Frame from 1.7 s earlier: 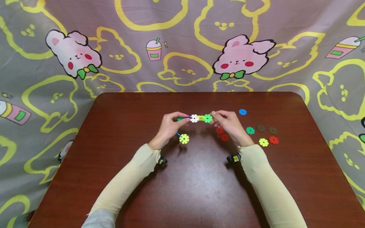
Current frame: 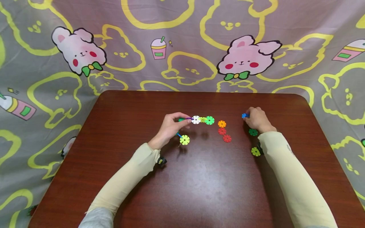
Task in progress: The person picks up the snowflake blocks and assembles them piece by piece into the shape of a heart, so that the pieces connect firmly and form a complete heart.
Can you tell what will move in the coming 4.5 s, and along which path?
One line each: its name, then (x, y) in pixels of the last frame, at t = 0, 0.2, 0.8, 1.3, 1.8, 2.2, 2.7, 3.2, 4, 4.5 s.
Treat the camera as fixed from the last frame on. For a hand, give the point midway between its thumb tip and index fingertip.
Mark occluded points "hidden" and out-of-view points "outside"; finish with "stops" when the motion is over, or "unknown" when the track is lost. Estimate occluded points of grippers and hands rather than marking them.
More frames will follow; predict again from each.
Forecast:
blue snowflake block: (245, 115) (244, 117) (226, 116) (220, 118) (218, 118) (217, 118) (215, 118) (214, 119) (216, 116) (218, 115)
right hand: (246, 116) (245, 117) (226, 115) (220, 118) (217, 120) (217, 119) (215, 120) (214, 120) (215, 117) (217, 115)

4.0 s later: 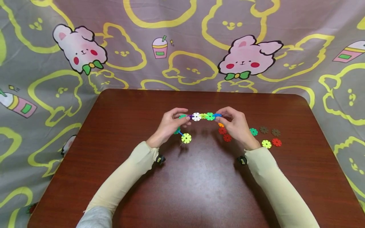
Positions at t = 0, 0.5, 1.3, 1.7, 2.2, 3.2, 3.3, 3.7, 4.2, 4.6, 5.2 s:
multicolored snowflake block chain: (190, 117) (191, 115) (187, 114) (185, 110) (185, 109) (178, 107) stops
blue snowflake block: (217, 115) (219, 114) (212, 108) (208, 99) (206, 96) (192, 93) stops
red snowflake block: (222, 130) (222, 130) (222, 130) (222, 131) (221, 132) (202, 132) (201, 132) (199, 131) stops
right hand: (216, 117) (218, 115) (224, 125) (223, 131) (223, 133) (202, 132) (201, 133) (200, 131) (199, 128) stops

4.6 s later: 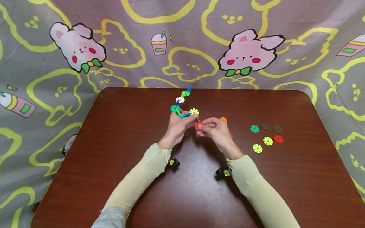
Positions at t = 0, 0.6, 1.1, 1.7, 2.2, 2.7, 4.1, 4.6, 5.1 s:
blue snowflake block: (189, 90) (190, 90) (187, 91) (191, 91) (189, 93) (191, 93) (194, 94) stops
red snowflake block: (198, 126) (198, 127) (197, 125) (197, 127) (196, 127) (197, 128) (197, 130) (191, 129) (187, 131)
red snowflake block: (232, 136) (232, 136) (232, 136) (232, 136) (229, 136) (226, 133) (205, 128) (199, 130) (195, 131)
right hand: (199, 125) (199, 125) (199, 123) (224, 119) (228, 135) (226, 135) (205, 130) (199, 131) (193, 133)

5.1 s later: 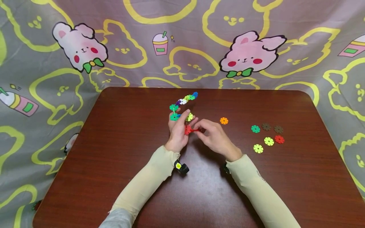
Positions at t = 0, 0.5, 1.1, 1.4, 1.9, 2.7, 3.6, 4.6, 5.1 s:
multicolored snowflake block chain: (179, 104) (179, 105) (182, 105) (185, 106) (193, 106) (194, 108) (185, 102) (181, 98) (179, 98)
blue snowflake block: (195, 95) (195, 98) (199, 102) (202, 103) (212, 101) (213, 107) (203, 98) (198, 93) (195, 92)
red snowflake block: (188, 130) (188, 131) (186, 130) (185, 130) (189, 134) (189, 135) (183, 128) (184, 125) (183, 124)
red snowflake block: (196, 130) (194, 131) (194, 132) (193, 132) (196, 137) (195, 138) (190, 130) (191, 126) (190, 125)
orange snowflake block: (224, 120) (224, 120) (224, 120) (224, 120) (224, 121) (224, 124) (204, 129) (198, 129) (199, 128)
left hand: (185, 109) (185, 111) (184, 110) (184, 109) (191, 111) (192, 112) (184, 104) (182, 100) (180, 100)
right hand: (194, 132) (192, 134) (192, 133) (209, 119) (224, 121) (225, 124) (205, 128) (199, 127) (199, 126)

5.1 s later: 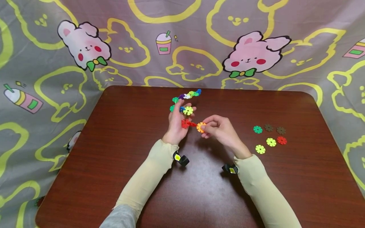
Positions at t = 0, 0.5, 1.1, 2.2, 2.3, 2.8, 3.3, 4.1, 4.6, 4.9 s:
multicolored snowflake block chain: (181, 98) (181, 97) (181, 97) (183, 98) (183, 98) (182, 99) (191, 108) (191, 115) stops
blue snowflake block: (198, 91) (198, 91) (197, 90) (199, 92) (199, 92) (199, 93) (208, 109) (211, 108) (212, 109) (213, 111)
red snowflake block: (185, 124) (186, 124) (187, 124) (188, 125) (188, 126) (187, 126) (190, 132) (191, 137) (189, 139) (188, 139)
red snowflake block: (193, 125) (193, 124) (193, 124) (193, 126) (194, 126) (193, 127) (195, 133) (196, 138) (194, 140) (193, 140)
orange snowflake block: (201, 127) (201, 127) (200, 127) (199, 128) (199, 128) (199, 129) (201, 135) (202, 139) (199, 142) (198, 141)
left hand: (183, 99) (184, 99) (184, 100) (188, 103) (188, 104) (185, 103) (190, 110) (190, 125) (187, 136) (188, 138)
right hand: (202, 126) (202, 126) (200, 126) (200, 125) (200, 125) (200, 125) (202, 133) (203, 137) (200, 139) (198, 139)

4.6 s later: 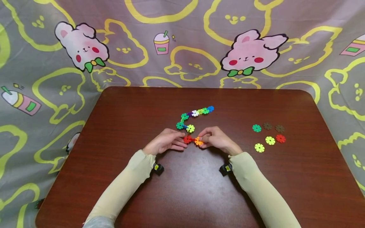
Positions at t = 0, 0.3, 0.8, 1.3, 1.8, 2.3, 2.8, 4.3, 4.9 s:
green snowflake block: (257, 128) (257, 128) (257, 128) (255, 126) (255, 129) (242, 132) (208, 136) (202, 136) (202, 136)
left hand: (186, 136) (187, 138) (186, 138) (186, 137) (183, 139) (193, 149) (194, 146) (195, 142) (195, 141)
right hand: (199, 139) (197, 139) (218, 129) (251, 124) (255, 127) (240, 130) (209, 137) (202, 138) (202, 138)

